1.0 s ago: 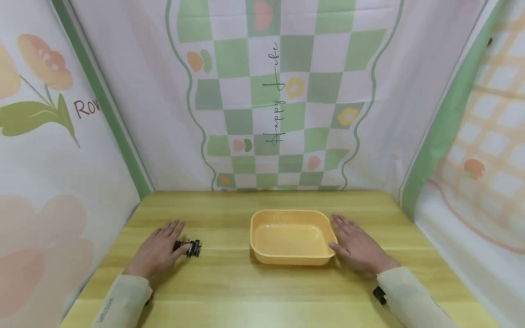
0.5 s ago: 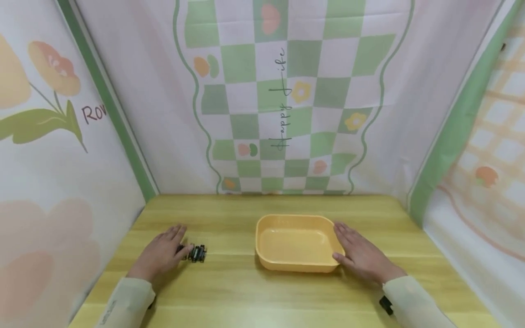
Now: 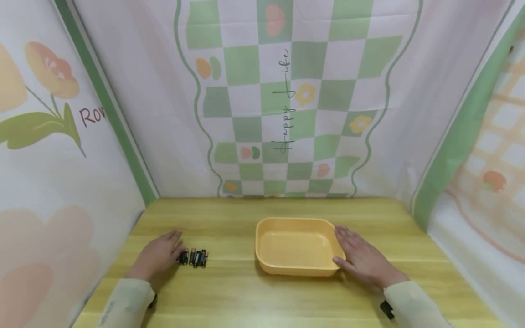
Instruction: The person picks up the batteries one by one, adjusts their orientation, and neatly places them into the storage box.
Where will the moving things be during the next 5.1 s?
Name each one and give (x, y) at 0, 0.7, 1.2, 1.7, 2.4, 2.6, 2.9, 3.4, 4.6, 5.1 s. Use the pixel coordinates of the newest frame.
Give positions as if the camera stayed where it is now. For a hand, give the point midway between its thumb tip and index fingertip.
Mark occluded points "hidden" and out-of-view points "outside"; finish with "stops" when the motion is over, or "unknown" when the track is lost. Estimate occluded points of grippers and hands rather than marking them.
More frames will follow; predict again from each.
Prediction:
left hand: (193, 239) (186, 242) (183, 251) (180, 251) (180, 243) (181, 244) (182, 251) stops

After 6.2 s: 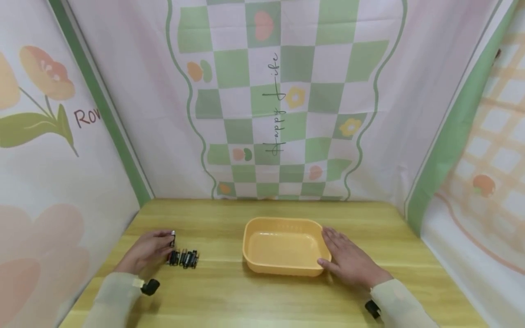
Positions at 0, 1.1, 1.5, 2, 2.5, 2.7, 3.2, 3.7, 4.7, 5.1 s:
black battery with a metallic tip: (173, 239) (196, 223) (203, 219) (219, 218) (232, 220) (236, 222) (246, 223) (255, 226) (280, 233) (286, 237)
left hand: (184, 236) (207, 219) (215, 216) (230, 216) (244, 218) (248, 219) (259, 220) (268, 223) (293, 231) (300, 234)

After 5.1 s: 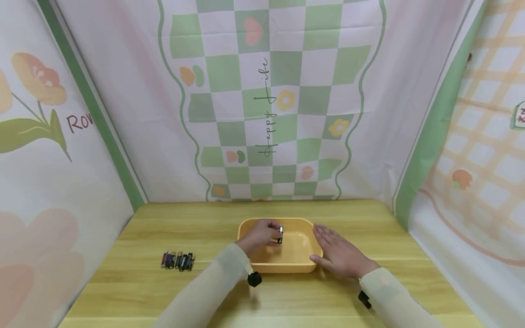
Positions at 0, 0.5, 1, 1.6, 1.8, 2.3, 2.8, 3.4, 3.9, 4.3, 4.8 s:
black battery with a metallic tip: (281, 235) (291, 238) (299, 240) (305, 243) stops
left hand: (293, 232) (305, 236) (312, 238) (318, 243) (318, 244) (318, 245) (320, 243) (319, 244) (311, 243) (303, 242) (291, 236)

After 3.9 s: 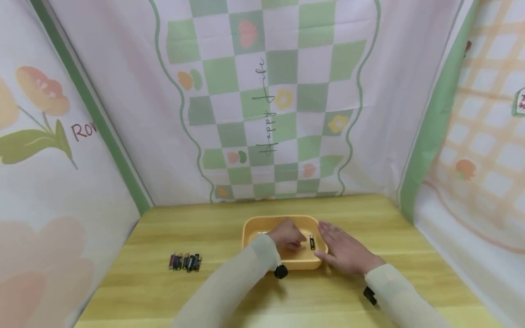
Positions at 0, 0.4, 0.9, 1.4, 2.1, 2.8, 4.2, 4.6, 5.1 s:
left hand: (315, 240) (308, 239) (295, 234) (278, 233) (253, 233) (231, 235) (192, 237) (185, 243) (183, 252)

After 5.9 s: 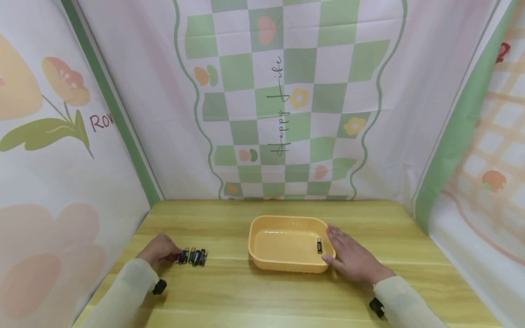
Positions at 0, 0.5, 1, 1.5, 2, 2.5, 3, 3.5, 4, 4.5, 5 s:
red battery: (176, 257) (176, 256) (174, 253) (176, 246) (183, 240) (192, 234) (201, 228) (213, 226) (224, 225) (234, 224) (246, 224)
left hand: (190, 253) (188, 253) (185, 250) (188, 244) (195, 236) (203, 230) (213, 224) (225, 221) (236, 221) (246, 220) (258, 219)

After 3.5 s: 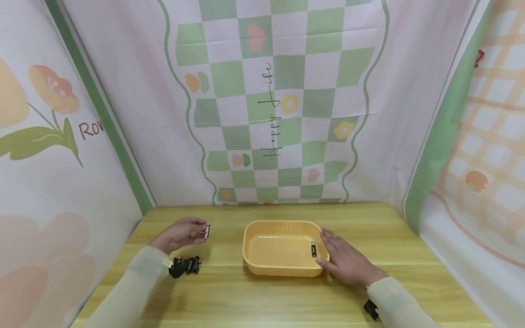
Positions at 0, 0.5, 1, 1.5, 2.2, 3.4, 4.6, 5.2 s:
red battery: (207, 231) (218, 230) (228, 229) (239, 228) (253, 231) (278, 237) (296, 244) (302, 248)
left hand: (218, 226) (230, 226) (240, 224) (251, 223) (265, 227) (291, 233) (308, 241) (314, 246)

